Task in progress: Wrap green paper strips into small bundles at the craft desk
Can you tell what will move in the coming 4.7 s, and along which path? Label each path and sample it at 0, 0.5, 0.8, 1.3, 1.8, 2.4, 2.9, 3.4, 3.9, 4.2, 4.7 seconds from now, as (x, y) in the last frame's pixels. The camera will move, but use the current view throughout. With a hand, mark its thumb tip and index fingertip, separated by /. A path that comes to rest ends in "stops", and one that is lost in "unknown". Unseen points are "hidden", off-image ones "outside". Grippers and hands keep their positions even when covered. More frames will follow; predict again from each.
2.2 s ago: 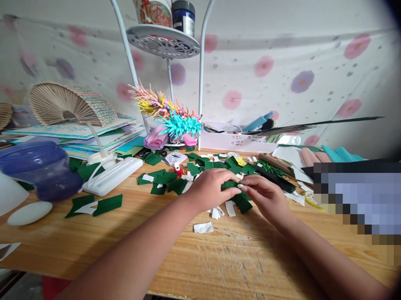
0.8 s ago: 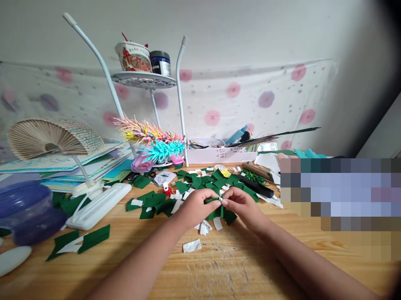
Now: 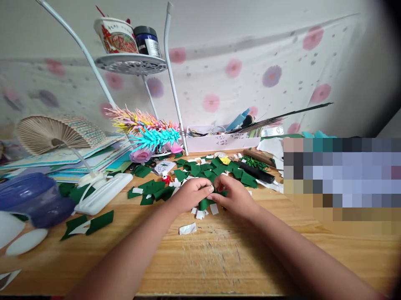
green paper strip: (206, 199) (210, 191) (206, 197) (210, 194) (213, 192) (211, 194) (213, 193) (212, 196) (212, 192) stops
left hand: (212, 189)/(210, 198) (209, 185)/(211, 192) (209, 182)/(212, 187) (205, 178)/(208, 181) (208, 186)/(210, 186) (213, 188)/(215, 187) (215, 192)/(206, 199) (217, 195)/(218, 192) (217, 199)/(208, 196) (216, 199)/(208, 197) (222, 208)/(212, 191)
right hand: (211, 197)/(217, 194) (218, 188)/(218, 189) (211, 194)/(212, 186) (217, 187)/(225, 195) (218, 187)/(221, 192) (218, 186)/(217, 187) (215, 187)/(215, 192) (216, 189)/(216, 190) (216, 191)/(214, 194) (212, 197)/(213, 201) (214, 196)/(215, 200)

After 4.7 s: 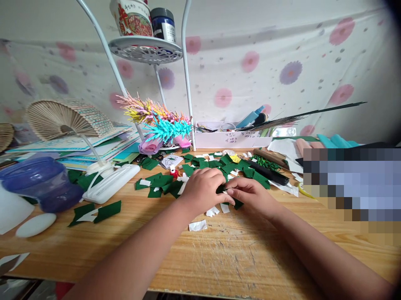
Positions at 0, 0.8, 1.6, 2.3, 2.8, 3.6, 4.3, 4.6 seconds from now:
left hand: (235, 204)/(224, 186) (234, 195)/(219, 195) (237, 209)/(224, 201) (234, 210)/(222, 202) (232, 199)/(220, 196) (231, 194)/(231, 195) (230, 196)/(228, 196) (231, 192)/(231, 186)
right hand: (228, 191)/(228, 195) (233, 189)/(231, 193) (232, 192)/(232, 198) (230, 200)/(231, 197) (230, 196)/(229, 198) (234, 197)/(234, 195) (233, 196)/(234, 195) (235, 190)/(237, 189)

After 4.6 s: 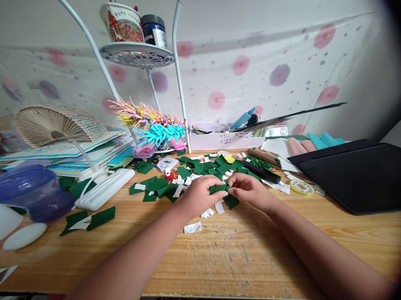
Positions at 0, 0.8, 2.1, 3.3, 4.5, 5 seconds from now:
green paper strip: (219, 189) (217, 192) (218, 189) (223, 190) (223, 187) (227, 190)
left hand: (225, 194)/(225, 189) (220, 195)/(220, 198) (222, 192)/(218, 197) (224, 191)/(224, 196) (220, 188)/(223, 196) (227, 194)/(233, 202)
right hand: (229, 192)/(230, 191) (228, 196)/(229, 195) (229, 193)/(228, 192) (226, 202)/(232, 195) (225, 188)/(233, 189) (220, 203)/(221, 179)

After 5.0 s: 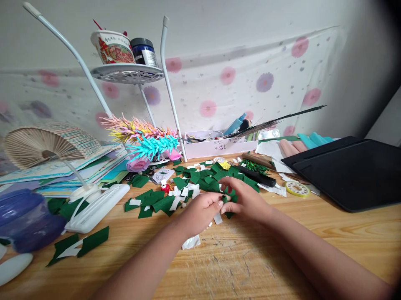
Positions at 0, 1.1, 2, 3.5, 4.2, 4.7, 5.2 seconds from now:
green paper strip: (224, 198) (216, 190) (215, 195) (220, 199) (219, 198) (221, 199) (220, 203)
left hand: (224, 202)/(230, 210) (218, 194)/(220, 194) (219, 197)/(219, 201) (221, 201)/(219, 210) (220, 200)/(223, 199) (217, 199)/(223, 199) (219, 199)/(216, 212)
right hand: (217, 212)/(217, 187) (232, 203)/(220, 189) (223, 204)/(221, 195) (223, 202)/(234, 213) (225, 200)/(227, 204) (223, 194)/(231, 204) (223, 202)/(226, 205)

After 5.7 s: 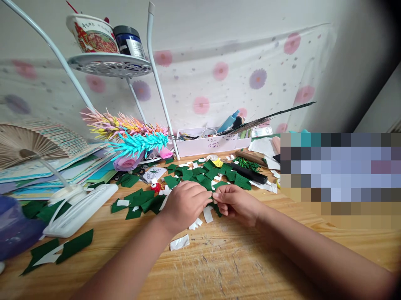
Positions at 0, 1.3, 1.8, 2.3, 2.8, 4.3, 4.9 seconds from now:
left hand: (209, 200)/(211, 199) (210, 202)/(204, 211) (209, 200)/(210, 205) (210, 197)/(213, 201) (210, 200)/(204, 211) (208, 203)/(206, 213) (210, 205)/(210, 204)
right hand: (211, 194)/(221, 202) (212, 205)/(210, 195) (215, 198)/(212, 196) (217, 198)/(214, 196) (216, 200)/(217, 200) (217, 204)/(211, 201) (217, 203)/(215, 204)

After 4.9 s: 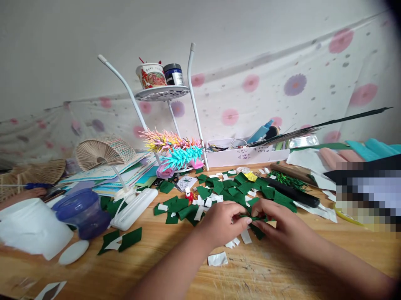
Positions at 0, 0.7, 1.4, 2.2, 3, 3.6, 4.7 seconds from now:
left hand: (249, 221)/(249, 220) (249, 221)/(245, 229) (249, 225)/(248, 226) (250, 224)/(248, 227) (246, 217)/(249, 218) (246, 219)/(246, 226) (247, 220)/(249, 228)
right hand: (259, 220)/(256, 222) (254, 225)/(253, 223) (252, 223)/(257, 231) (254, 223)/(260, 233) (256, 217)/(254, 217) (255, 219)/(258, 222) (254, 222)/(261, 228)

